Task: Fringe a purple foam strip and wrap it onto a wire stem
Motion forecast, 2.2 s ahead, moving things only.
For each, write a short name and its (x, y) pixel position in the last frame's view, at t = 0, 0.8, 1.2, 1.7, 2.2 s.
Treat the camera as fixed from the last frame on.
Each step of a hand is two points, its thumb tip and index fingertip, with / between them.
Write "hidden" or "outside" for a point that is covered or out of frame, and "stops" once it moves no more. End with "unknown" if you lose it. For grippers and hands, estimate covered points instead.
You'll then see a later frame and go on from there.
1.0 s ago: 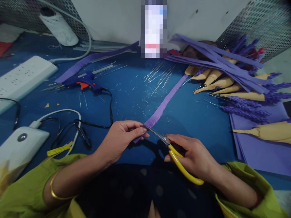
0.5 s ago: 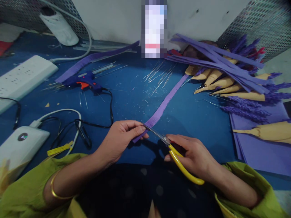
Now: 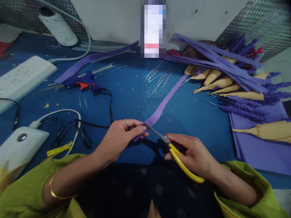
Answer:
purple foam strip: (163, 105) (163, 104) (163, 104) (164, 104) (167, 100)

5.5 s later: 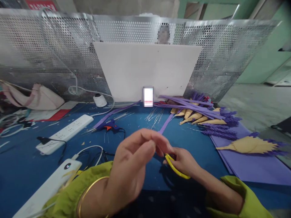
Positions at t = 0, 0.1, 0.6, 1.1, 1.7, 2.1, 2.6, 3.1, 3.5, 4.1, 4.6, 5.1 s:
yellow-handled scissors: (170, 159) (171, 157) (171, 165) stops
purple foam strip: (165, 124) (164, 128) (160, 131) stops
left hand: (155, 142)/(161, 148) (155, 135)/(153, 133) (152, 147)/(152, 150) (151, 151)/(152, 154) stops
right hand: (164, 161)/(165, 156) (164, 161)/(165, 155) (165, 172)/(164, 161) (164, 174)/(163, 162) (165, 174)/(163, 165) (165, 173)/(163, 162) (166, 175)/(163, 160) (165, 172)/(163, 162) stops

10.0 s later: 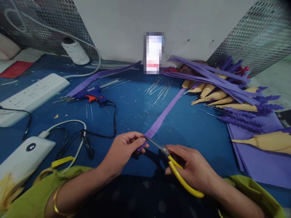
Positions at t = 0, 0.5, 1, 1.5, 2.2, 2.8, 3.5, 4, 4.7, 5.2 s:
left hand: (148, 138)/(148, 142) (149, 140)/(148, 142) (147, 138)/(147, 141) (149, 139)/(149, 142) (149, 140)/(149, 143) (148, 140)/(148, 143) (149, 141)/(149, 146) (149, 141)/(148, 148) (148, 139)/(149, 143) (148, 139)/(149, 142)
right hand: (164, 169)/(163, 155) (165, 167)/(164, 154) (165, 167)/(164, 149) (164, 168)/(164, 151) (164, 170)/(164, 150) (165, 169)/(164, 154) (164, 170)/(164, 159) (165, 172)/(166, 165) (166, 171)/(164, 153) (164, 170)/(164, 156)

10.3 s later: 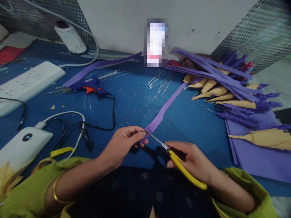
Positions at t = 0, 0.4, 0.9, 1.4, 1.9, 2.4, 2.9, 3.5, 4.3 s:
right hand: (164, 163)/(162, 153) (163, 163)/(163, 152) (163, 162)/(162, 143) (162, 161)/(163, 149) (161, 160)/(164, 152) (162, 161)/(163, 151) (162, 162)/(163, 151) (162, 160)/(163, 149) (163, 161)/(161, 143)

